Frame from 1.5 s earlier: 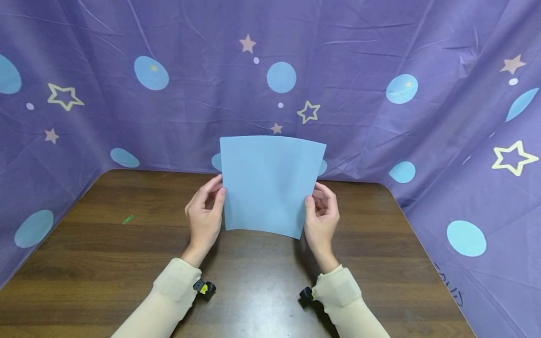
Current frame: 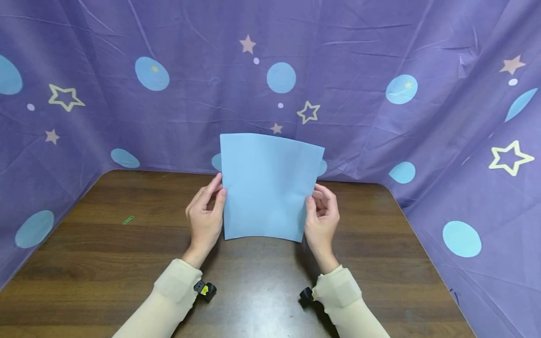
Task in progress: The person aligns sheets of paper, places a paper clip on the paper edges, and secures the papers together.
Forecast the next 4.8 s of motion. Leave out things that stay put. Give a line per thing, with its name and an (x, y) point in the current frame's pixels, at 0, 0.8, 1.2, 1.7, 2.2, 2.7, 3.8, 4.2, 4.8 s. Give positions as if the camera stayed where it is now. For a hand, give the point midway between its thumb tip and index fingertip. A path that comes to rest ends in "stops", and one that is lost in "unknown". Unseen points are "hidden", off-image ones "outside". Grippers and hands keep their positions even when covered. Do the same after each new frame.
right hand: (306, 190) (307, 191) (307, 191) (311, 185) (320, 154) (298, 136) (278, 143) (269, 142) (248, 142)

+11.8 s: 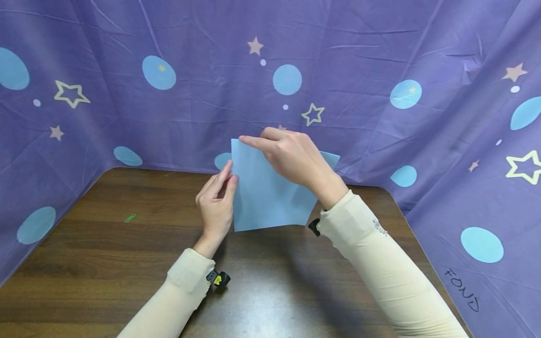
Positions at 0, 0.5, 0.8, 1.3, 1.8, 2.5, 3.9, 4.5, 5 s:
right hand: (248, 140) (250, 140) (252, 140) (253, 141) (255, 142) (255, 141) (266, 141) (274, 142) (282, 141)

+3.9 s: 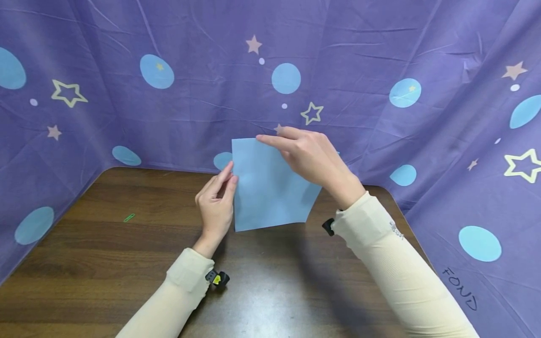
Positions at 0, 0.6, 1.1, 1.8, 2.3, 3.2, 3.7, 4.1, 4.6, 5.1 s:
right hand: (264, 141) (273, 141) (281, 141) (289, 141) (297, 141) (304, 142) (308, 141) (312, 141) (316, 141) (320, 142)

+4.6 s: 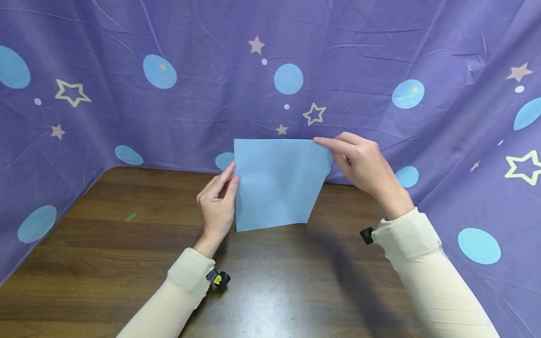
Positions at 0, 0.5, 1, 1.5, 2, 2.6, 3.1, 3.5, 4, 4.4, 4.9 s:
right hand: (318, 143) (322, 144) (324, 145) (325, 148) (325, 146) (323, 147) (330, 148) (335, 149) (331, 149) (332, 153) (334, 162)

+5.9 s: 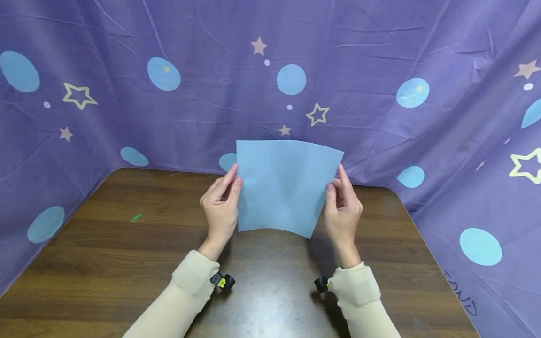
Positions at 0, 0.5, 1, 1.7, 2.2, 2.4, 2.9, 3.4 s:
right hand: (329, 175) (329, 179) (328, 182) (325, 188) stops

